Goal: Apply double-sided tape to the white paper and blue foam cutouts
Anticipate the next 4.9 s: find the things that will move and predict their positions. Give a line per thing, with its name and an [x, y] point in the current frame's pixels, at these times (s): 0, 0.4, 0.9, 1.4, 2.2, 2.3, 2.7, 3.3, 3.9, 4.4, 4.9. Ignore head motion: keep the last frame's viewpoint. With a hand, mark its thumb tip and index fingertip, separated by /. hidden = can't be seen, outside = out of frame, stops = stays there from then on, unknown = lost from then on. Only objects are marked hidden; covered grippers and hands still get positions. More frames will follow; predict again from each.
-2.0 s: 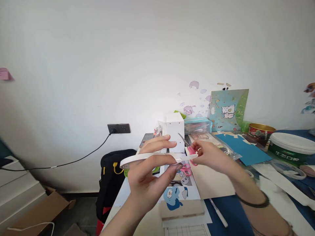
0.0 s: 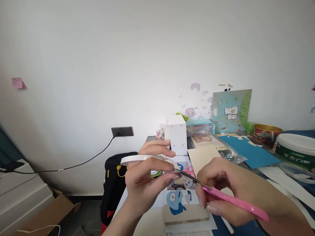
white double-sided tape roll: [141, 159] [142, 159] [144, 159] [141, 154] [159, 151] [160, 153] [182, 171] [196, 182] [151, 151] [133, 150] [134, 156]
pink-handled scissors: [213, 191] [216, 193] [216, 188] [221, 178] [183, 178] [182, 181] [184, 177] stops
dark blue cutout with white back: hidden hidden [176, 168] [180, 161] [127, 149] [128, 148] [156, 153] [191, 146] [177, 159] [175, 200] [172, 203]
left hand: [178, 172]/[177, 173] [179, 170]/[177, 175] [179, 166]/[179, 173] [174, 158]/[175, 161] [140, 141]/[143, 158] [143, 143]/[143, 158] [152, 138]/[164, 168] [166, 142]/[191, 180] [135, 130]/[149, 150] [126, 133]/[128, 150] [136, 135]/[140, 152]
right hand: [211, 213]/[207, 210] [211, 213]/[208, 213] [208, 205]/[214, 206] [234, 231]/[214, 187] [179, 182]/[184, 182] [182, 189]/[185, 184] [205, 135]/[197, 140] [194, 148]/[193, 154] [183, 157]/[184, 161] [187, 202]/[182, 201] [184, 203]/[177, 197]

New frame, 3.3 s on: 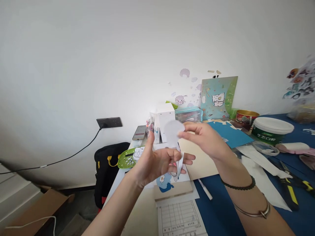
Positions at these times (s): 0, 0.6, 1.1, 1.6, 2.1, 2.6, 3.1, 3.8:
white double-sided tape roll: [179, 165] [134, 140] [114, 140] [115, 146] [112, 145] [111, 144] [100, 139] [161, 153]
dark blue cutout with white back: [174, 131] [164, 146] [162, 183] [160, 185] [160, 185] [161, 184] [153, 185] [162, 188]
left hand: [151, 129]/[175, 163] [115, 118]/[132, 139] [104, 122]/[107, 141] [114, 124]/[121, 141] [116, 125]/[128, 137] [111, 125]/[120, 141] [112, 123]/[125, 127] [181, 149]/[179, 160]
right hand: [178, 134]/[179, 140] [171, 144]/[171, 147] [174, 183]/[169, 182] [171, 184]/[165, 180] [166, 188]/[159, 181] [171, 175]/[163, 172] [161, 180]/[159, 175] [177, 158]/[174, 155]

